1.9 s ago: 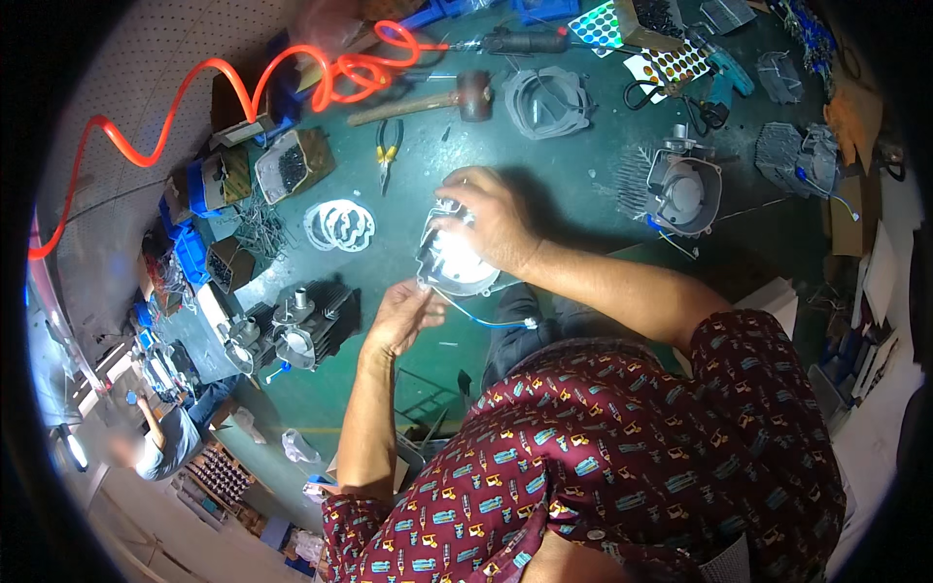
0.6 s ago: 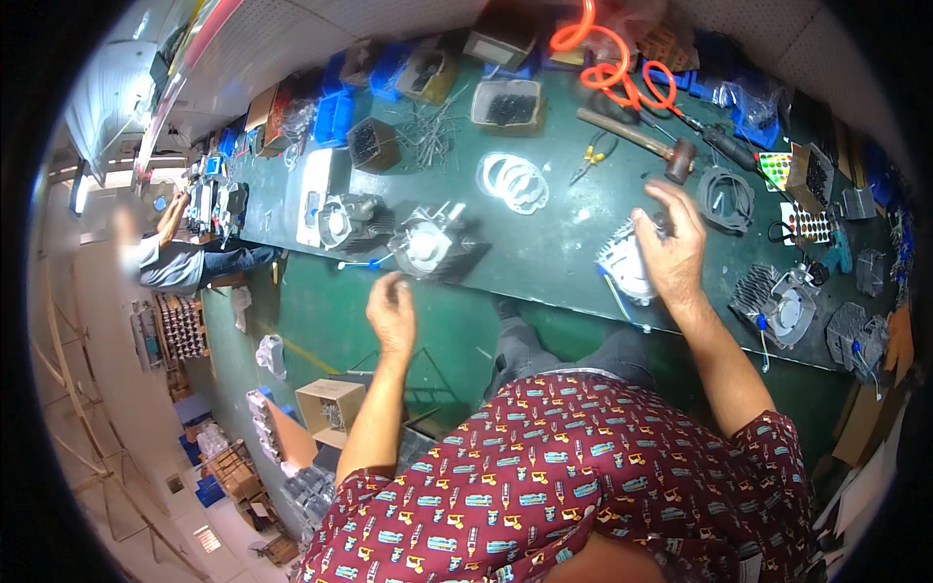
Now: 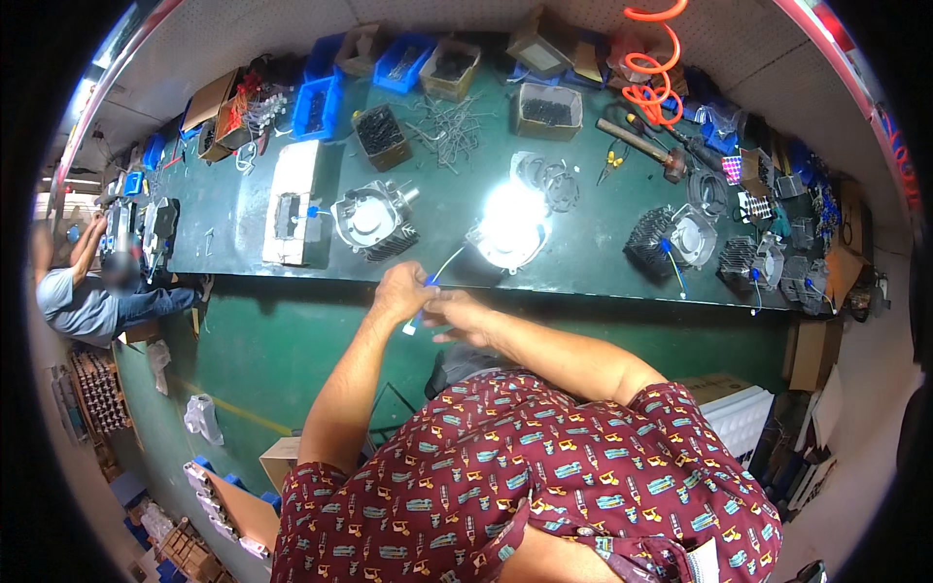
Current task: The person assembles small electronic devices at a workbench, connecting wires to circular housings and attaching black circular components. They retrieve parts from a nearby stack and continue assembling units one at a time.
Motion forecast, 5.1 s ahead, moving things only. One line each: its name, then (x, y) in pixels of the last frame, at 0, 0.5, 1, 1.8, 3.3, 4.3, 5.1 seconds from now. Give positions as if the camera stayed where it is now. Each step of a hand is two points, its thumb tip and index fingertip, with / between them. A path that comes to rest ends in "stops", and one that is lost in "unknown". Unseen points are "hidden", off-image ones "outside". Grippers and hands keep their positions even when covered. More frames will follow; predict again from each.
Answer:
silver finned metal housing with wire: (510, 233) (510, 233) (510, 233) (495, 242) (481, 253) stops
left hand: (429, 291)/(418, 279) (429, 280)/(430, 280) (464, 241)/(468, 240) (447, 257)/(450, 254) (439, 274)/(439, 269) (445, 269)/(450, 277) (451, 262)/(450, 280)
right hand: (423, 303)/(419, 307) (429, 299)/(430, 304) (446, 314)/(454, 314) (495, 208)/(504, 190) (484, 216)/(492, 200) (491, 213)/(498, 197) (497, 208)/(505, 193)

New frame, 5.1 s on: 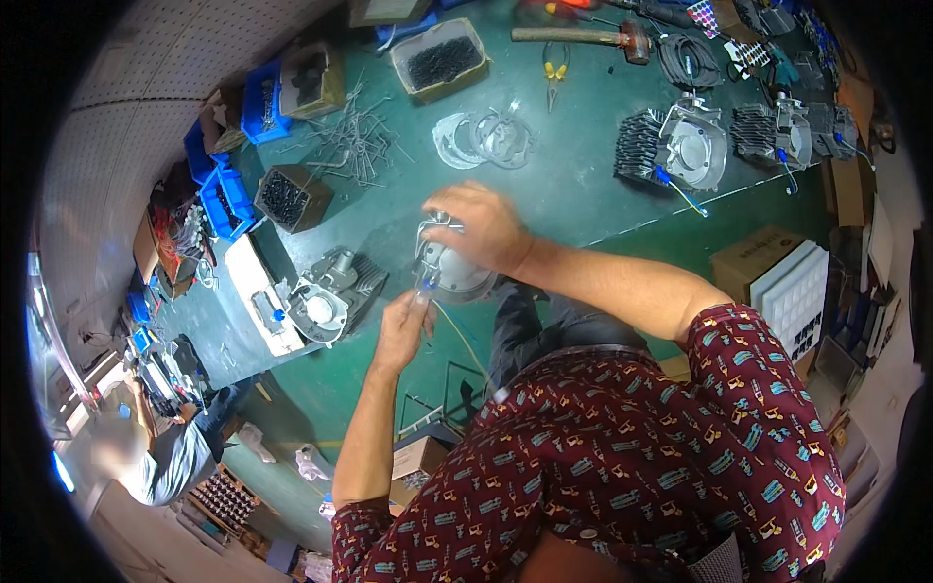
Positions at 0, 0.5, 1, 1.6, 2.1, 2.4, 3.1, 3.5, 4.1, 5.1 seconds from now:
left hand: (424, 296)/(434, 312) (428, 298)/(438, 308) (436, 297)/(443, 298) (297, 327)/(276, 308) (309, 320)/(314, 309) (307, 307)/(314, 300) (320, 288)/(327, 278) (313, 304)/(311, 298) (314, 313)/(312, 302) (314, 313)/(316, 310)
right hand: (432, 234)/(432, 210) (430, 237)/(430, 211) (429, 236)/(427, 208) (399, 246)/(387, 221) (316, 339)/(325, 339) (315, 350)/(326, 347) (312, 298)/(313, 275) (317, 268)/(323, 250) (315, 272)/(323, 259) (314, 274)/(324, 262)

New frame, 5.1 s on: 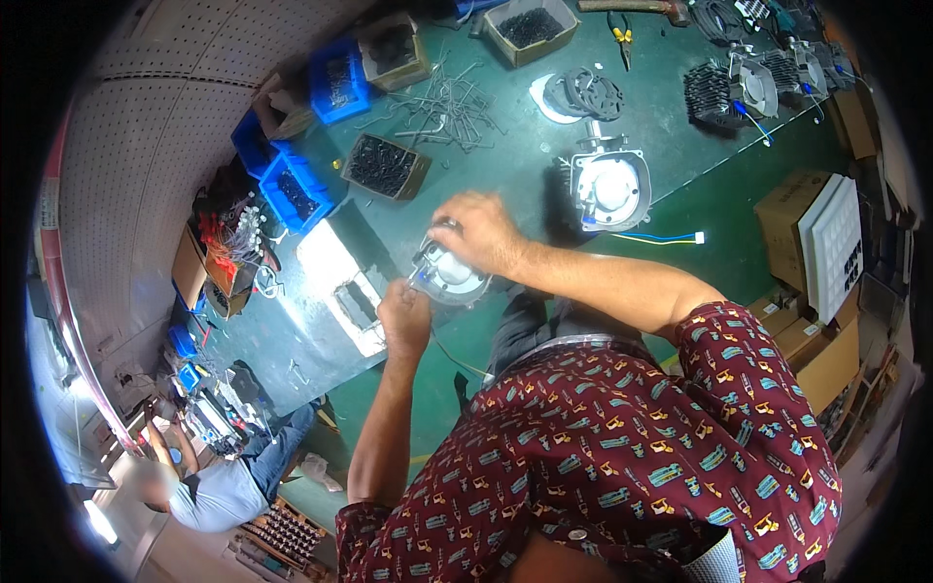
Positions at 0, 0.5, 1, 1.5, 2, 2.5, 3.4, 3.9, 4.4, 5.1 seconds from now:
silver finned metal housing with wire: (605, 188) (605, 188) (605, 188) (605, 188) (605, 188) (605, 188) (605, 188) (605, 188) (605, 188) (578, 189)
left hand: (420, 292)/(421, 289) (414, 294)/(424, 290) (426, 296)/(431, 301) (426, 293)/(431, 297) (430, 294)/(424, 292) (423, 291)/(429, 309) (430, 259)/(426, 261) (423, 266)/(421, 271) (501, 201)/(489, 187) (529, 193)/(521, 201)
right hand: (434, 234)/(442, 222) (433, 236)/(440, 224) (436, 236)/(443, 224) (437, 232)/(444, 219) (438, 237)/(445, 222) (437, 240)/(444, 223) (463, 227)/(474, 195) (457, 221)/(450, 192) (548, 213)/(543, 189) (579, 171)/(590, 142)

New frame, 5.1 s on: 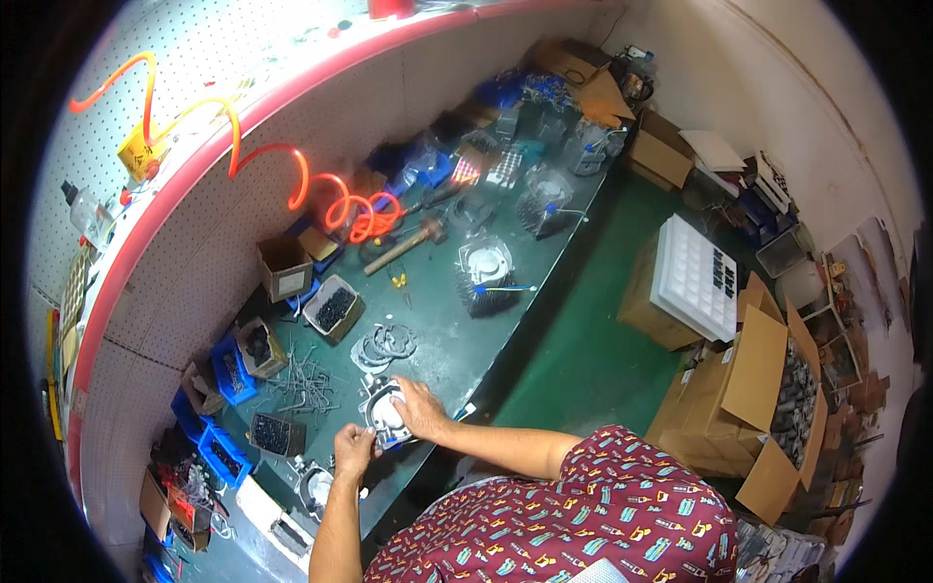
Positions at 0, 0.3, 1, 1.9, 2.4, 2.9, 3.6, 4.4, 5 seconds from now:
left hand: (371, 429)/(369, 437) (369, 433)/(368, 437) (311, 506)/(309, 504) (358, 500)/(338, 501) outside outside outside outside unknown
right hand: (394, 401)/(395, 378) (392, 395)/(389, 375) (365, 442)/(355, 426) (334, 430)/(321, 410) (295, 569)/(288, 569) outside unknown

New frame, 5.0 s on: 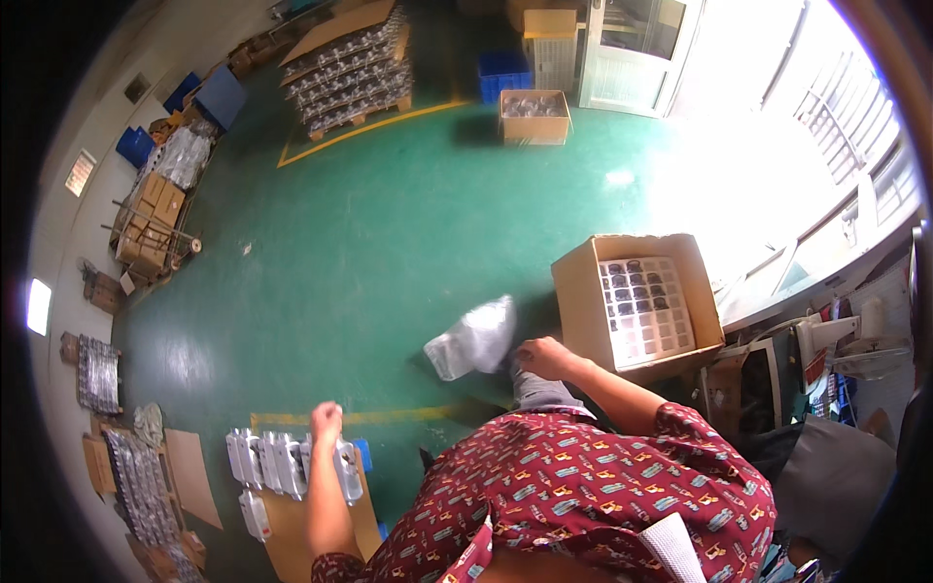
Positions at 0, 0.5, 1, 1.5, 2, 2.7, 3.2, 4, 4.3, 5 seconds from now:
large brown cardboard sheet: (340, 29) (340, 29) (340, 29) (340, 29) (340, 29) (349, 29) (356, 36) (356, 40) (355, 11) (359, 22)
left hand: (344, 406)/(344, 407) (359, 380)/(356, 381) (349, 287)/(345, 289) (329, 161)/(329, 162) (306, 174)/(304, 180) (311, 69)/(312, 73) (308, 67)/(311, 68) (301, 56)/(303, 59) (295, 8)/(298, 12) (325, 55)/(327, 55)
right hand: (525, 362)/(522, 354) (470, 236)/(470, 234) (446, 171)/(450, 172) (463, 175)/(471, 178) (388, 67)/(390, 69) (383, 36)/(386, 40) (389, 38)/(390, 42) (379, 20)/(379, 23) outside (385, 36)/(391, 38)

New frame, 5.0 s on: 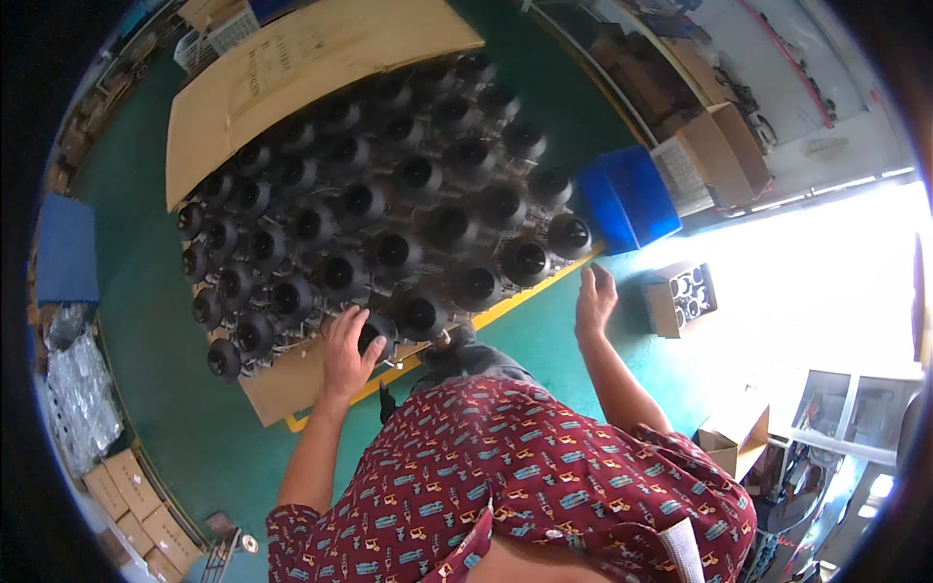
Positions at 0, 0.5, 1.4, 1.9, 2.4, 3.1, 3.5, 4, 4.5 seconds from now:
pair of black round-topped motor units: (398, 326) (394, 327) (393, 350) (396, 382) (421, 339) (514, 381) (627, 391) (700, 466) (720, 518)
pair of black round-topped motor units: (547, 249) (542, 246) (533, 281) (562, 298) (525, 312) (592, 429) (639, 466) (677, 520) (690, 552)
single black round-topped motor unit: (475, 286) (475, 286) (475, 286) (475, 286) (468, 285) (602, 384) (678, 434) (722, 508) (730, 550)
left hand: (383, 339)/(364, 312) (401, 320)/(383, 298) (397, 326)/(386, 309) (381, 364)/(374, 362) (406, 323)/(407, 325) (516, 350)/(510, 337) (640, 377)/(633, 375) (708, 465)/(700, 462) (724, 521)/(717, 518)
right hand: (588, 268)/(592, 265) (586, 218)/(584, 233) (535, 262)/(534, 270) (560, 285)/(556, 288) (524, 301)/(528, 291) (596, 416)/(601, 400) (646, 462)/(646, 453) (678, 522)/(676, 520) (693, 556)/(687, 558)

